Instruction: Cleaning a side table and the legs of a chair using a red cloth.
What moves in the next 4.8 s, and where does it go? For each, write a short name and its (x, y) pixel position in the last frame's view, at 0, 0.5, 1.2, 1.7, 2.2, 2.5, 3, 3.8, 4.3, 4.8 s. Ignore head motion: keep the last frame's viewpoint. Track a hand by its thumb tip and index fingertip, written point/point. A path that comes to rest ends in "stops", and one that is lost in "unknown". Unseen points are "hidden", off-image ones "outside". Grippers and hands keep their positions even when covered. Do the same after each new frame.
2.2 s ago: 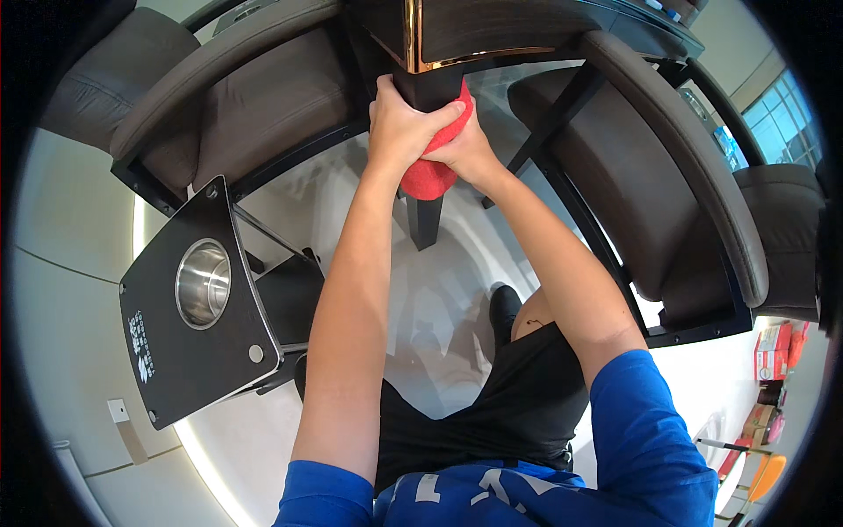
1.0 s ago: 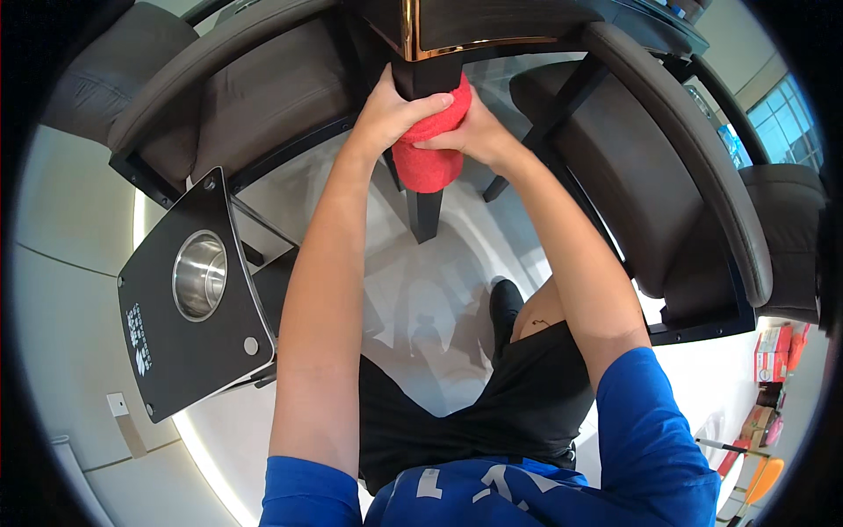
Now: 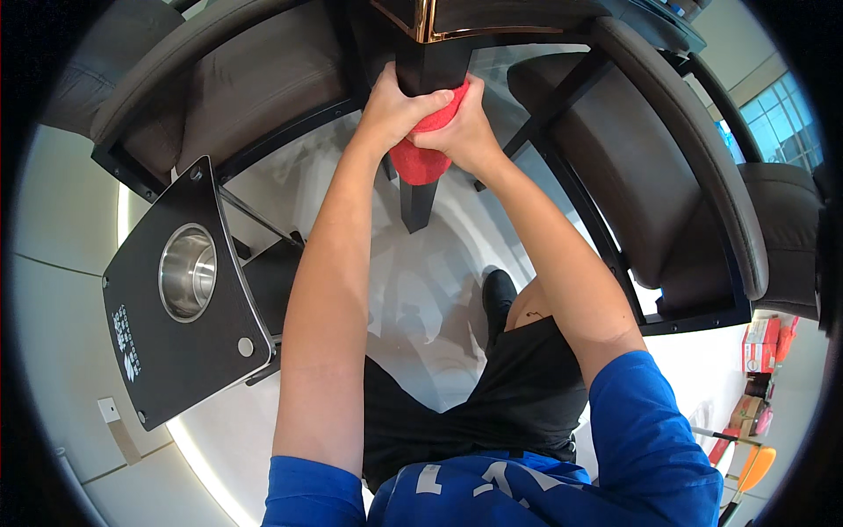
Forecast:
red cloth: (424, 148) (423, 173) (423, 184) (423, 187) (422, 189) (421, 191) (421, 194) (424, 220) (419, 272) (430, 265)
left hand: (447, 94)/(419, 67) (439, 128)/(409, 100) (434, 153)/(402, 123) (435, 163)/(402, 136) (435, 166)/(402, 138) (433, 168)/(402, 139) (432, 173)/(400, 145) (428, 206)/(397, 178) (430, 244)/(407, 241) (431, 235)/(411, 240)
right hand: (411, 135)/(455, 75) (409, 164)/(447, 108) (406, 181)/(442, 133) (405, 187)/(440, 144) (403, 189)/(439, 145) (403, 189)/(438, 147) (403, 195)/(436, 153) (402, 221)/(429, 188) (421, 266)/(434, 246) (456, 300)/(447, 250)

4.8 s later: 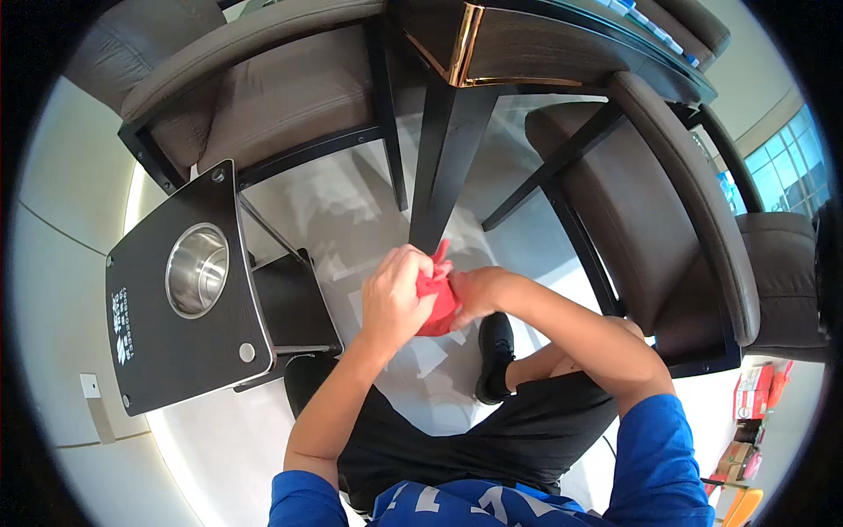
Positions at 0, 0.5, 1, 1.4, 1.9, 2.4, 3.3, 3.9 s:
red cloth: (435, 298) (385, 284) (428, 294) (496, 303) (475, 309) (438, 288) (421, 293) (404, 315)
left hand: (441, 269)/(422, 271) (351, 264)/(333, 285) (360, 279)/(325, 273) (472, 342)/(440, 283) (413, 343)/(411, 315) (363, 319)/(363, 297) (340, 305)/(337, 288) (349, 324)/(358, 306)
right hand: (456, 334)/(452, 285) (420, 360)/(414, 273) (484, 296)/(470, 281) (500, 282)/(503, 284) (505, 312)/(512, 303) (496, 296)/(495, 273) (491, 299)/(481, 291) (443, 334)/(465, 322)

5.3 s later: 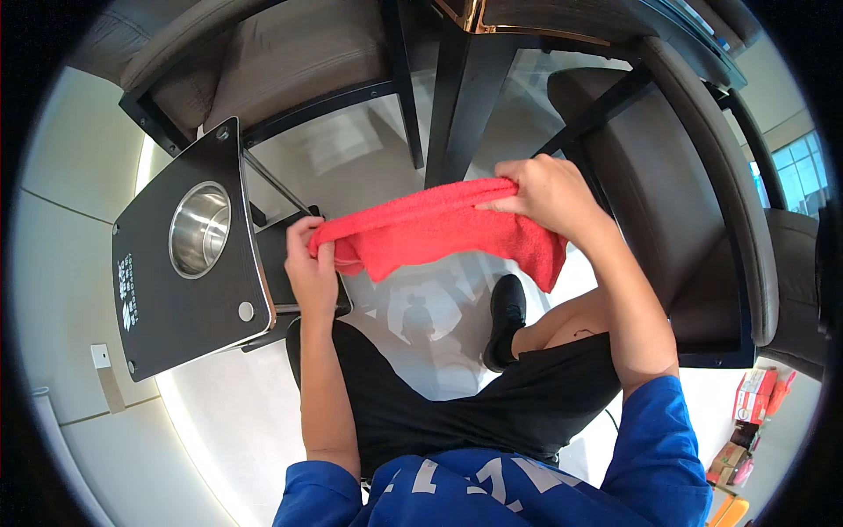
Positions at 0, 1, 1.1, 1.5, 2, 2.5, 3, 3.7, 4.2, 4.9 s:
red cloth: (435, 227) (395, 268) (394, 262) (433, 238) (449, 244) (438, 240) (451, 209) (446, 232) (422, 218) (413, 251)
left hand: (323, 234)/(317, 220) (346, 210)/(335, 202) (313, 208)/(312, 207) (347, 218)/(339, 201) (386, 269)/(377, 239) (389, 289)/(368, 258) (472, 300)/(477, 271) (400, 247)/(391, 217) (354, 223)/(350, 204) (392, 250)/(332, 185)
right hand: (486, 209)/(511, 187) (455, 259)/(431, 254) (474, 225)/(452, 221) (507, 207)/(496, 210) (476, 233)/(488, 227) (486, 215)/(487, 196) (450, 175)/(446, 157) (456, 196)/(470, 173) (456, 195)/(457, 181) (464, 203)/(454, 182)

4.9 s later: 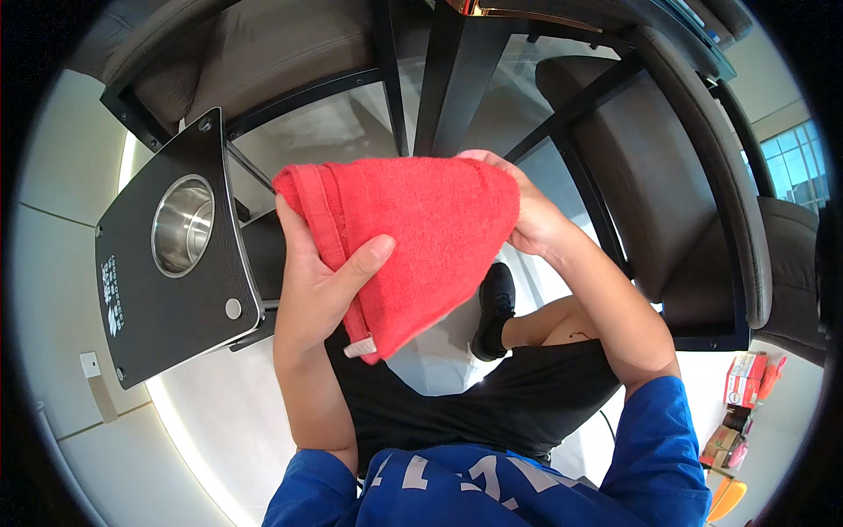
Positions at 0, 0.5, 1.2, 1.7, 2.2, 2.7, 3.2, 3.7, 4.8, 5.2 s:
red cloth: (406, 237) (427, 256) (554, 232) hidden hidden (715, 444) (669, 399) (613, 339) (615, 347) (593, 333)
left hand: (386, 236)/(321, 170) (394, 222)/(336, 135) (290, 301)/(289, 284) (296, 296)/(277, 303) (295, 303)/(278, 306) (290, 289)/(281, 296) (797, 265)/(794, 237) (736, 159)/(709, 129) (675, 109)/(668, 76) (694, 128)/(690, 97)
right hand: (457, 188)/(446, 167) (486, 213)/(440, 224) (594, 219)/(592, 175) unknown

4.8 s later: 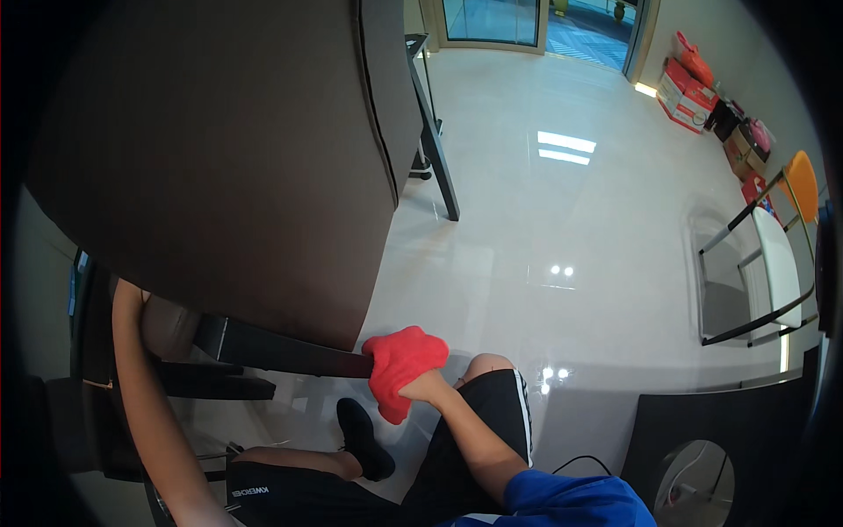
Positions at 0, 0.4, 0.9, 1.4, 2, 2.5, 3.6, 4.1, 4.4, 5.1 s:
red cloth: (402, 366) (410, 357) (404, 354) (392, 365) (367, 346) (355, 359) (363, 357) (405, 362) (406, 360) (397, 361)
left hand: (166, 250)/(158, 233) (176, 236)/(168, 217) (173, 232)/(166, 215) (176, 220)/(174, 206) (171, 223)/(173, 206) (169, 232)/(167, 214) (174, 223)/(175, 205) (165, 216)/(169, 198) (172, 207)/(175, 193) (158, 219)/(157, 203)
right hand: (384, 369)/(380, 356) (390, 361)/(388, 348) (398, 345)/(397, 334) (392, 368)/(383, 351) (340, 376)/(351, 346) (344, 375)/(349, 342) (350, 372)/(358, 339) (389, 378)/(398, 349) (391, 373)/(398, 351) (377, 379)/(381, 354)

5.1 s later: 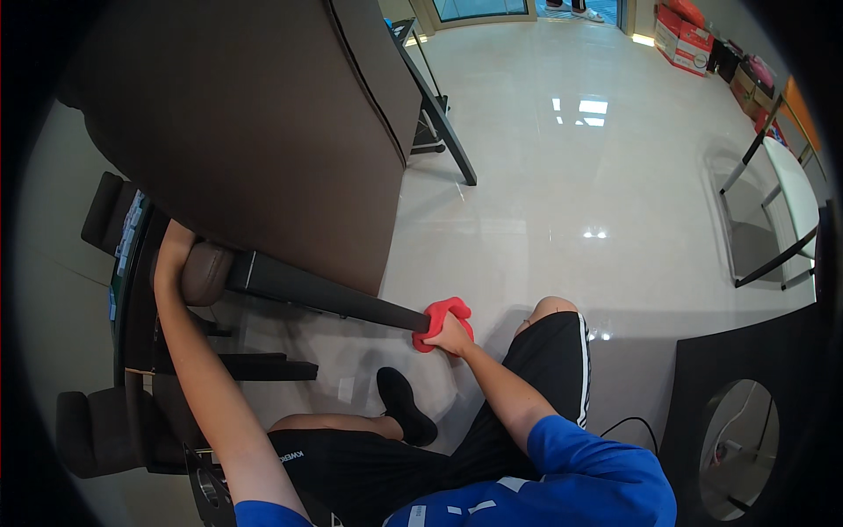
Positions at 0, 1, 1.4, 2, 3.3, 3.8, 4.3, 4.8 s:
red cloth: (441, 321) (398, 309) (423, 320) (425, 318) (396, 310) (450, 321) (379, 312) (445, 321)
left hand: (198, 207)/(196, 196) (199, 202)/(204, 197) (200, 201)/(206, 198) (199, 206)/(204, 220) (194, 209)/(200, 206) (205, 198)/(213, 203) (194, 210)/(203, 214) (202, 201)/(209, 214)
right hand: (422, 341)/(425, 317) (384, 328)/(388, 297) (411, 333)/(412, 308) (408, 333)/(412, 309) (376, 327)/(384, 302) (431, 331)/(439, 313) (368, 327)/(370, 298) (426, 333)/(433, 312)

